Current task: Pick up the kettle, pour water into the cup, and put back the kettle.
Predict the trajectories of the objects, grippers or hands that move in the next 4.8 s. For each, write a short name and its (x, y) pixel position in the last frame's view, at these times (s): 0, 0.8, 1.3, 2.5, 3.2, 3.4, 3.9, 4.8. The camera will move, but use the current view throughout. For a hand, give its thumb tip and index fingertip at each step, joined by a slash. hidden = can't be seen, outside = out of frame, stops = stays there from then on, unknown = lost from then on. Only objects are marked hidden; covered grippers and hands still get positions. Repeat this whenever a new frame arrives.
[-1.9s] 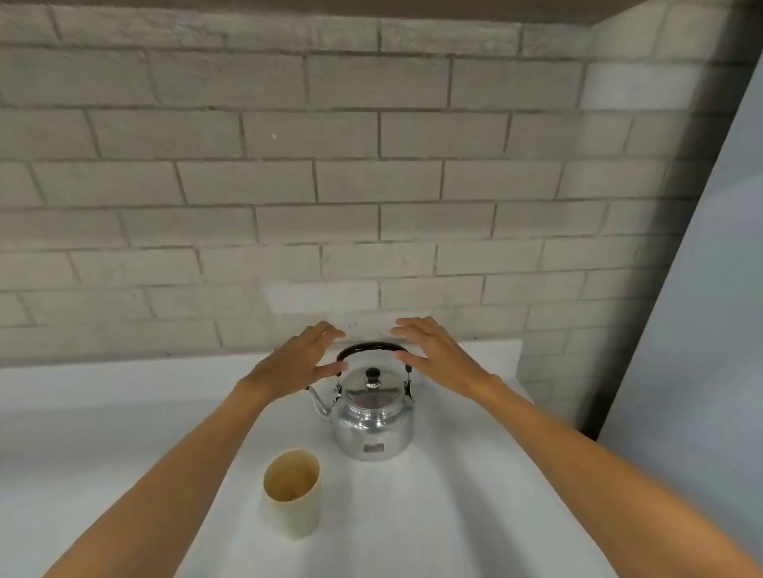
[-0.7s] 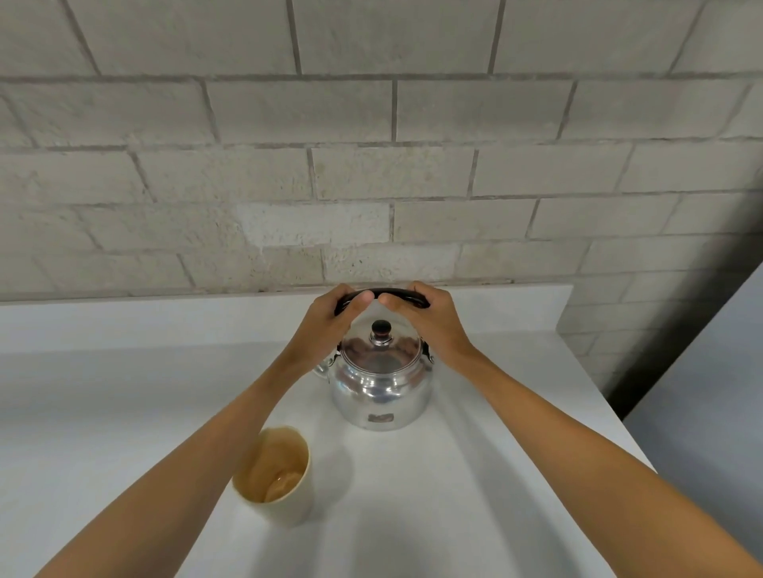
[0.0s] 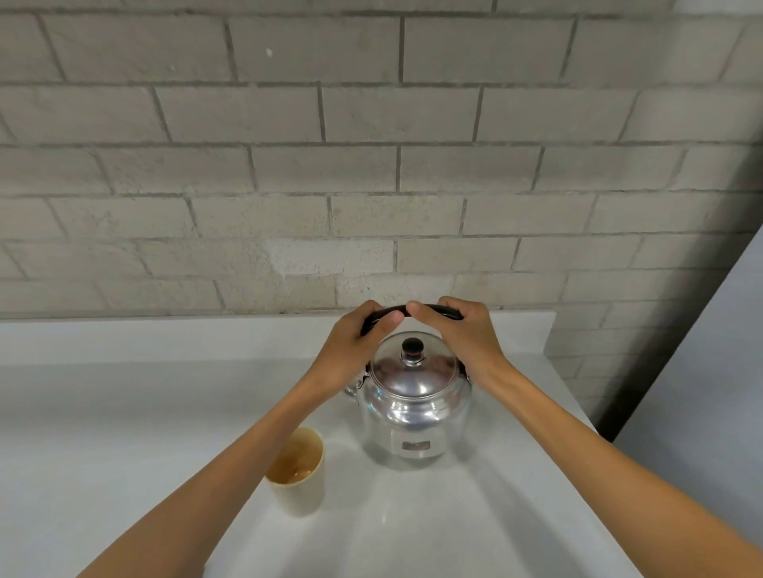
silver kettle with black handle: (412, 399) (409, 454) (417, 458) (446, 448) (451, 438) (452, 435) (453, 433) (415, 433)
left hand: (399, 311)/(389, 329) (308, 499)/(283, 403) (311, 507)/(294, 435) (313, 504)/(292, 436) (313, 504)/(292, 436) (312, 505)/(291, 436) (312, 505)/(291, 435) (255, 387)/(273, 365)
right hand: (409, 303)/(443, 327) (368, 346)/(417, 361) (357, 347)/(413, 358) (368, 345)/(424, 361) (368, 348)/(430, 352) (366, 350)/(429, 352) (364, 351)/(426, 349) (408, 298)/(449, 320)

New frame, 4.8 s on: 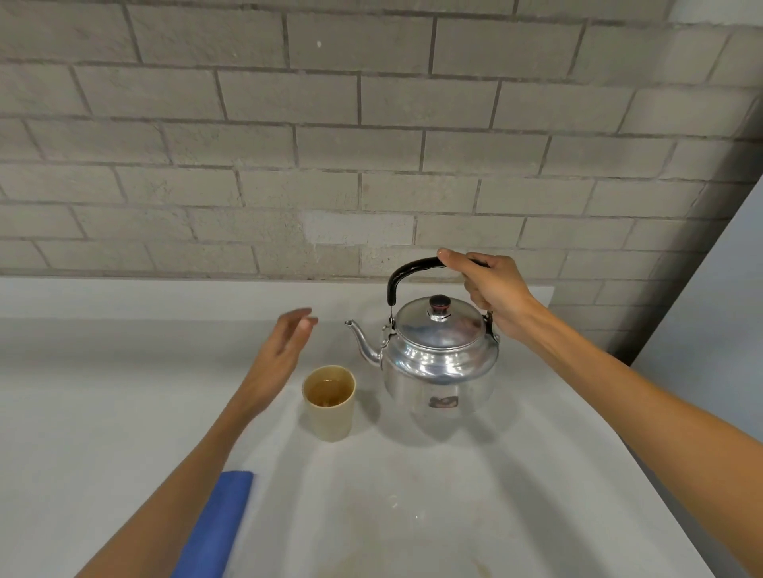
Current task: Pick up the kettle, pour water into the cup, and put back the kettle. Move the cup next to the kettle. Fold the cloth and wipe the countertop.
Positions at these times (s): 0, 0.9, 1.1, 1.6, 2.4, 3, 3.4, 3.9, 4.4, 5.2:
silver kettle with black handle: (439, 358) (417, 359) (414, 353) (411, 342) stops
folded blue cloth: (215, 530) (215, 530) (215, 530) (215, 530) (215, 530) (215, 530) (215, 530) outside outside outside
left hand: (310, 320)/(316, 311) (413, 279)/(416, 301) (408, 276)/(406, 298) (404, 272)/(400, 292) (382, 271)/(389, 273) (321, 394)/(335, 398) (241, 500)/(259, 499) outside outside outside
right hand: (437, 251)/(468, 272) (430, 278)/(445, 304) (426, 277)/(429, 304) (424, 270)/(431, 290) (454, 256)/(454, 255) (404, 354)/(399, 356) (333, 441)/(330, 451) (251, 491)/(256, 464) (226, 493)/(248, 465) (331, 493)/(325, 481)

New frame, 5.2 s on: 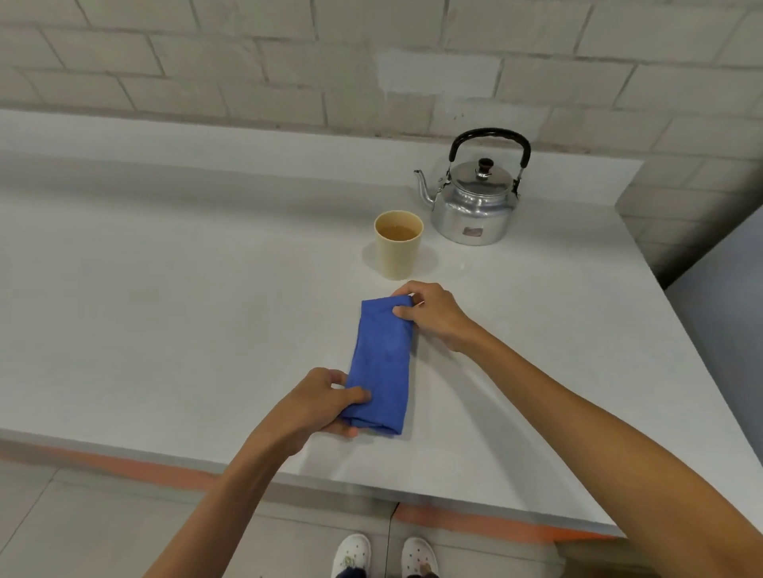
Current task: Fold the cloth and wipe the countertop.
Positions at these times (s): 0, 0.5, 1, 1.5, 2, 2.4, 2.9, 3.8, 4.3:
folded blue cloth: (383, 365) (384, 373) (413, 402) (427, 346) (493, 424) (494, 339) (519, 428) (444, 334) (495, 421)
left hand: (372, 392)/(364, 393) (346, 353)/(334, 367) (356, 347)/(352, 318) stops
right hand: (397, 310)/(391, 302) (387, 335)/(385, 306) (394, 384)/(396, 343) (412, 323)/(418, 293) (484, 396)/(477, 360) (483, 316)/(482, 290) (508, 399)/(496, 364) (435, 314)/(429, 285) (475, 389)/(468, 353)

